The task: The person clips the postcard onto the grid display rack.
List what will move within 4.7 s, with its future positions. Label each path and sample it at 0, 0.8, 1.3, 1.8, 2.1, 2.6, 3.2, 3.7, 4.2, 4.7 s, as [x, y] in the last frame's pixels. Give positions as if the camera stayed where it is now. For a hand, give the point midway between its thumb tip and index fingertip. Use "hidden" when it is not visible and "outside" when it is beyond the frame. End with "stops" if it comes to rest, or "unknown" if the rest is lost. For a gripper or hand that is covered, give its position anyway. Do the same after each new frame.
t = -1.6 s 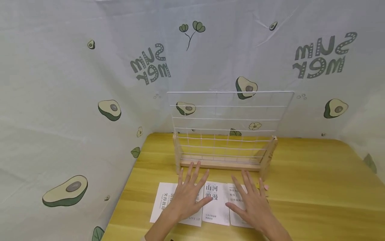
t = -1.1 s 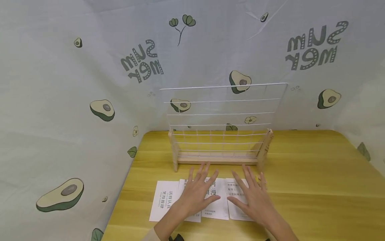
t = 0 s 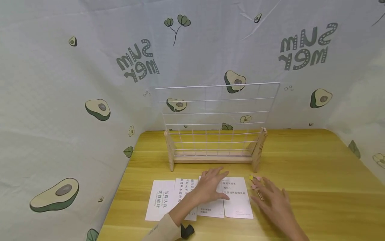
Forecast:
white postcard with three lines of small text: [237, 197] [237, 197] [237, 197] [234, 197] [234, 197] [235, 198] [227, 193] [202, 176] [188, 162] [176, 129]
wooden clip with magenta heart: hidden [258, 192] [258, 191] [258, 189] [258, 189] [257, 188] [253, 189] [247, 189] [235, 183] [223, 168]
left hand: [237, 186] [233, 186] [234, 188] [235, 187] [235, 186] [236, 180] [227, 174] [204, 159] [189, 147] [174, 115]
right hand: [261, 191] [267, 197] [267, 196] [268, 194] [268, 191] [264, 189] [261, 192] [255, 190] [242, 185] [232, 170]

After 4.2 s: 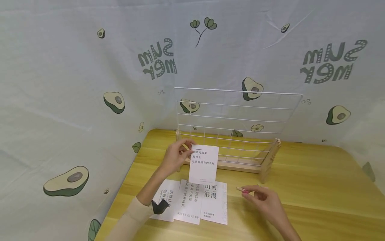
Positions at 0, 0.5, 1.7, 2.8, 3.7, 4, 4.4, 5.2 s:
white postcard with three lines of small text: [203, 165] [195, 131] [207, 113] stops
wooden clip with magenta heart: [244, 191] [234, 174] [234, 128] [230, 104] stops
left hand: [201, 149] [190, 116] [202, 96] [204, 94] [204, 94] [204, 94] [200, 97] [213, 151]
right hand: [252, 194] [242, 178] [245, 132] [240, 106] [238, 104] [238, 104] [243, 108] [270, 160]

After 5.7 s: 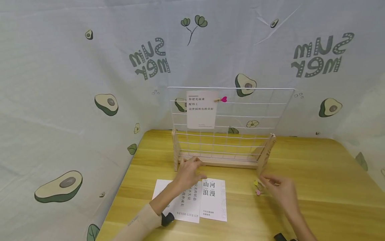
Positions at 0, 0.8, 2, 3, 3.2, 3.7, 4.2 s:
white postcard with four large characters: [213, 199] [213, 199] [214, 199] [216, 198] [216, 198] [219, 197] [225, 184]
wooden clip with pale pink heart: [259, 193] hidden [260, 192] [258, 192] [256, 192] [254, 194] [254, 186]
left hand: [213, 174] [215, 188] [215, 186] [214, 181] [214, 179] [217, 177] [223, 164]
right hand: [269, 179] [265, 193] [271, 193] [265, 192] [263, 194] [263, 197] [263, 187]

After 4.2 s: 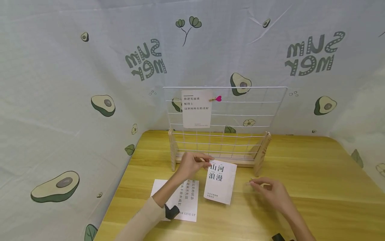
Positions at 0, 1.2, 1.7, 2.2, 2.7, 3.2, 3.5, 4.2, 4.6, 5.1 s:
white postcard with four large characters: [220, 182] [233, 129] [235, 115] [239, 111] [243, 109] stops
wooden clip with pale pink heart: [250, 183] [261, 133] [263, 126] [264, 118] [266, 115] [271, 105] [269, 102] stops
left hand: [219, 163] [230, 110] [233, 96] [238, 93] [243, 91] stops
right hand: [259, 185] [272, 136] [275, 128] [276, 120] [278, 117] [283, 108] [282, 104] [280, 100] stops

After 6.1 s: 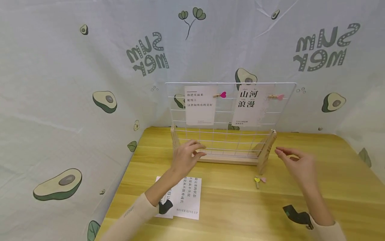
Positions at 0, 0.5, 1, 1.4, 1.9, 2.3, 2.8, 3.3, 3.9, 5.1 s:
white NEVER GIVE UP postcard: [188, 197] [188, 197] [188, 197] [188, 197] [189, 199] [189, 197] [199, 186] [201, 162] [200, 144] [202, 142]
wooden clip with yellow heart: [257, 181] [257, 181] [257, 179] [256, 179] [252, 180] [249, 183] [250, 184] [249, 182] [244, 181] [221, 141]
left hand: [213, 152] [194, 177] [192, 185] [192, 187] [193, 186] [194, 179] [192, 174] [188, 162] [189, 151] [192, 149]
right hand: [286, 151] [269, 173] [264, 181] [264, 181] [259, 183] [255, 188] [257, 187] [256, 184] [253, 184] [233, 143]

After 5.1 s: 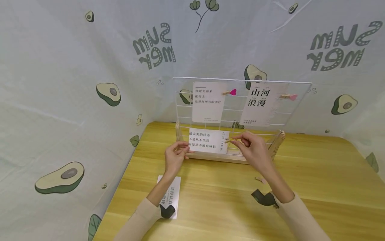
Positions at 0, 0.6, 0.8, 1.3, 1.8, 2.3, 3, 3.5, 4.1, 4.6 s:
wooden clip with yellow heart: [229, 141] [226, 132] [226, 132] [222, 130] stops
left hand: [196, 146] [197, 146] [197, 146] [197, 146] [197, 144] [198, 143] [197, 144] [188, 159] [178, 181] [174, 188]
right hand: [240, 142] [234, 133] [234, 132] [231, 131] [229, 130] [229, 129] [250, 143] [270, 174] [269, 180] [269, 182]

